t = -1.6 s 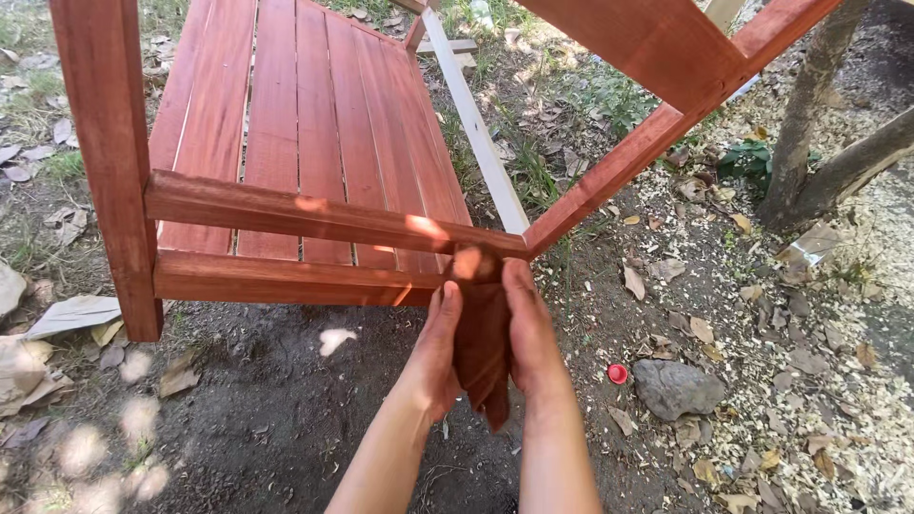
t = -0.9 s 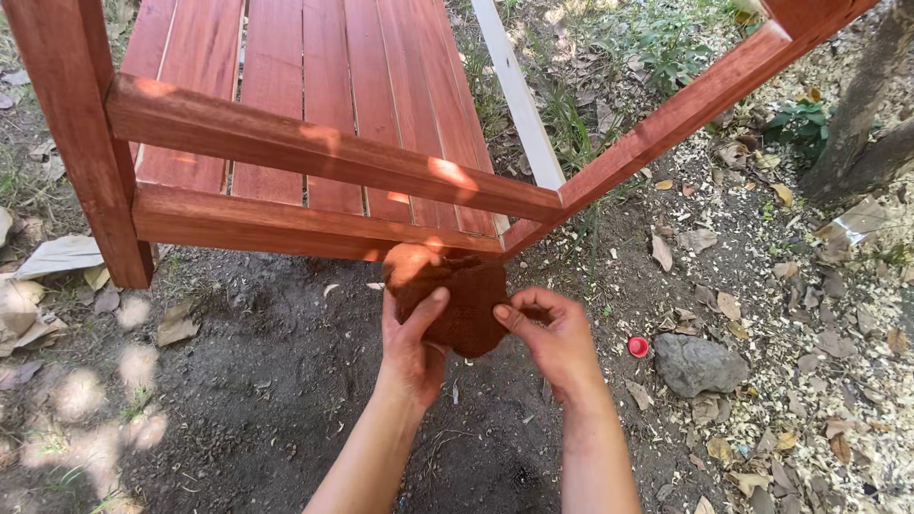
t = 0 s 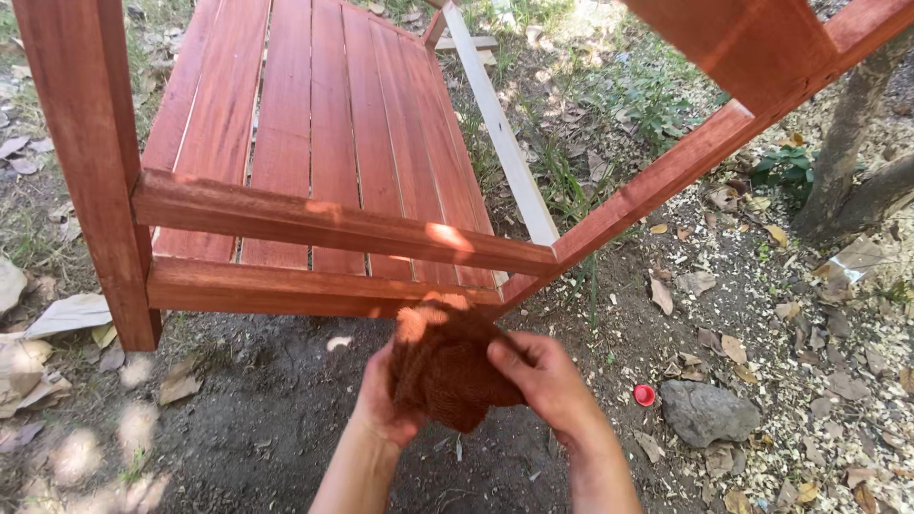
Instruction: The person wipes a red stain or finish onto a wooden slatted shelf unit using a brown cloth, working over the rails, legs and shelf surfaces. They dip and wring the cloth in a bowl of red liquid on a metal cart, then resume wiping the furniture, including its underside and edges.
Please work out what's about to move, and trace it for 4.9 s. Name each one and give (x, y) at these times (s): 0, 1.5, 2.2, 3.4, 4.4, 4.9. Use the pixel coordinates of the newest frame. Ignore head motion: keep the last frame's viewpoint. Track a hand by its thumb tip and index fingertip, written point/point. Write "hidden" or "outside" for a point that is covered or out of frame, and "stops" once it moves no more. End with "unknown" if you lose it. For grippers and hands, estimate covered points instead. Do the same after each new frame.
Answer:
brown cloth: (450, 366) (454, 403) (445, 381) (468, 411) (460, 399) (461, 397)
left hand: (407, 329)/(442, 318) (430, 368)/(454, 382) (424, 346)/(441, 358) (435, 378)/(442, 379) (427, 369)/(434, 374) (430, 368)/(437, 373)
right hand: (497, 352)/(494, 359) (446, 335)/(459, 317) (446, 327)/(461, 317) (454, 354)/(460, 335) (447, 351)/(455, 335) (449, 346)/(455, 331)

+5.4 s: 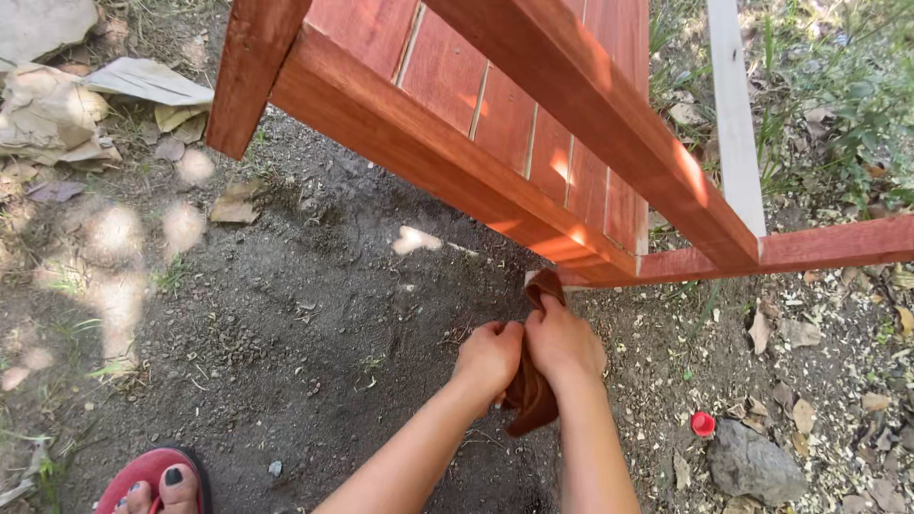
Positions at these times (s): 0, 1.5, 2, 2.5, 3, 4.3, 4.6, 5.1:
brown cloth: (531, 378) (515, 367) (510, 345) (572, 372) (562, 376) (525, 369) (517, 356) (537, 386)
left hand: (513, 318)/(508, 322) (498, 312)/(488, 316) (496, 301)/(488, 305) (556, 327)/(547, 329) (559, 327)/(536, 318) (574, 356)/(564, 339) (569, 361)/(561, 339) (596, 370)/(589, 356)
right hand: (533, 299)/(540, 284) (519, 300)/(523, 284) (520, 294)/(526, 284) (579, 313)/(582, 289) (597, 325)/(609, 299) (547, 313)/(541, 292) (549, 308)/(552, 299) (564, 325)/(565, 301)

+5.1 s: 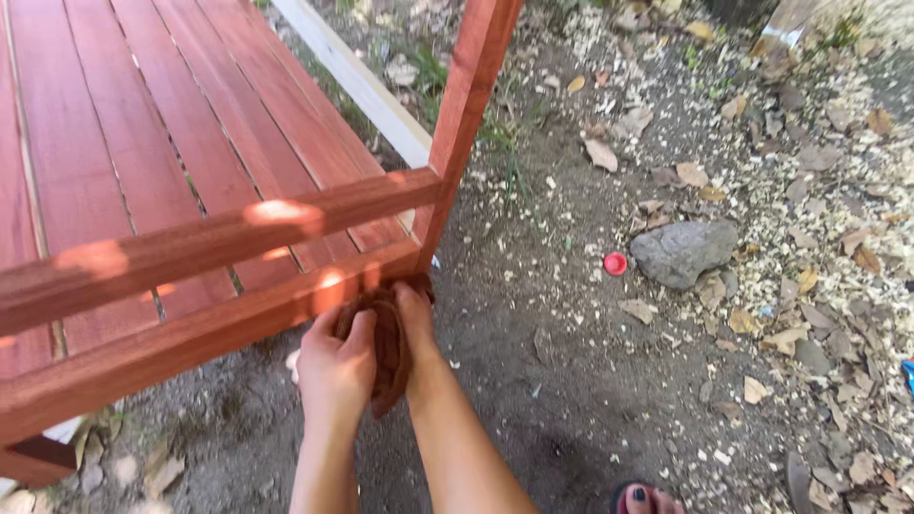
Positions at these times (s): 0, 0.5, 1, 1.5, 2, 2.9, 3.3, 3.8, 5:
brown cloth: (388, 346) (389, 349) (356, 349) (369, 368) (378, 355) (405, 351) (403, 341) (394, 343) (407, 360)
left hand: (362, 309)/(363, 303) (369, 322)/(363, 319) (350, 326)/(342, 324) (350, 329)/(369, 339) (331, 321)/(355, 331) (393, 324)/(400, 325) (385, 319)/(384, 324) (380, 315)/(381, 318) (391, 330)/(390, 334)
right hand: (392, 285)/(387, 267) (392, 294)/(397, 274) (364, 344)/(370, 310) (379, 324)/(360, 323) (407, 303)/(416, 323) (410, 310)/(391, 316) (404, 299)/(390, 300) (397, 292)/(377, 300) (407, 310)/(392, 317)

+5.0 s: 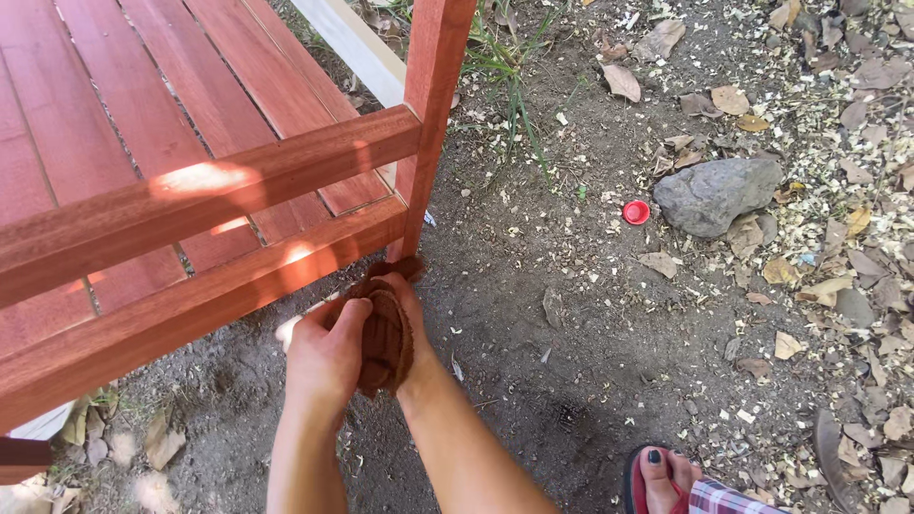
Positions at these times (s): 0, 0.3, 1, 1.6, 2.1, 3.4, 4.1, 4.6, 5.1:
brown cloth: (383, 331) (350, 370) (392, 309) (507, 232) (431, 282) hidden hidden hidden hidden
left hand: (359, 301)/(362, 302) (329, 324)/(337, 334) (354, 290)/(375, 299) (442, 255)/(448, 244) (358, 284)/(371, 275) unknown
right hand: (382, 273)/(365, 282) (355, 299)/(329, 310) (383, 252)/(382, 235) (483, 179)/(460, 105) (448, 197)/(479, 167) unknown

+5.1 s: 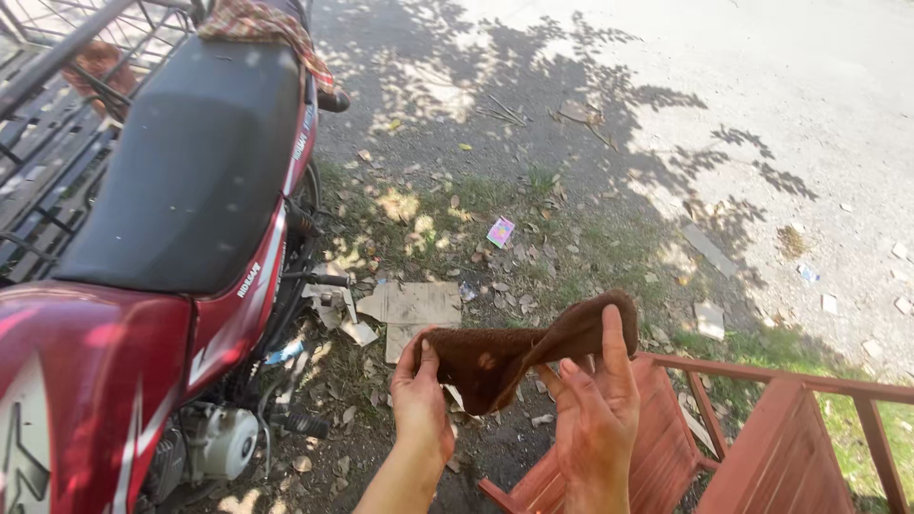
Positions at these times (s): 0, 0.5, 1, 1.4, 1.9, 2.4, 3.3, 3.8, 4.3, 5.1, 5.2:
brown cloth: (507, 357) (472, 185) (444, 57) outside outside outside outside (111, 75) (132, 123) (148, 132) (147, 134)
left hand: (427, 344)/(434, 330) (396, 129)/(409, 137) (470, 38)/(458, 24) outside outside outside (78, 6)/(75, 10) (114, 74)/(114, 81) (137, 113)/(145, 128) (145, 135)/(156, 145) (145, 136)/(154, 146)
right hand: (566, 364)/(603, 308) (544, 157)/(543, 131) (478, 70)/(478, 58) outside outside outside outside (99, 75)/(97, 83) (153, 115)/(150, 133) (145, 137)/(142, 142) (141, 136)/(137, 142)

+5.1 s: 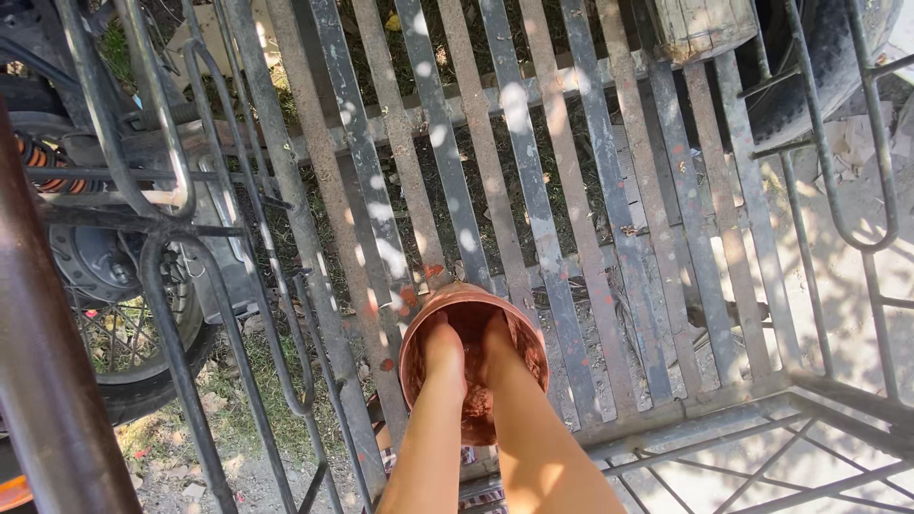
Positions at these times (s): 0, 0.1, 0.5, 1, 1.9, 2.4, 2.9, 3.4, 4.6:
brown cloth: (470, 336) (469, 330) (469, 326) (469, 331) (464, 372) (477, 391) (471, 372) (477, 368) (465, 365)
left hand: (440, 316)/(442, 317) (443, 314)/(446, 315) (451, 312)/(450, 312) (446, 314)/(432, 311) (442, 345)/(437, 345) (466, 332)/(450, 317) (442, 324)/(442, 312) (499, 360)/(484, 329) (468, 312)/(471, 306)
right hand: (470, 324)/(487, 319) (478, 322)/(492, 315) (469, 308)/(476, 300) (483, 309)/(474, 306) (511, 340)/(480, 331) (537, 377)/(518, 363) (531, 352)/(495, 338) (536, 317)/(476, 322) (471, 364)/(485, 363)

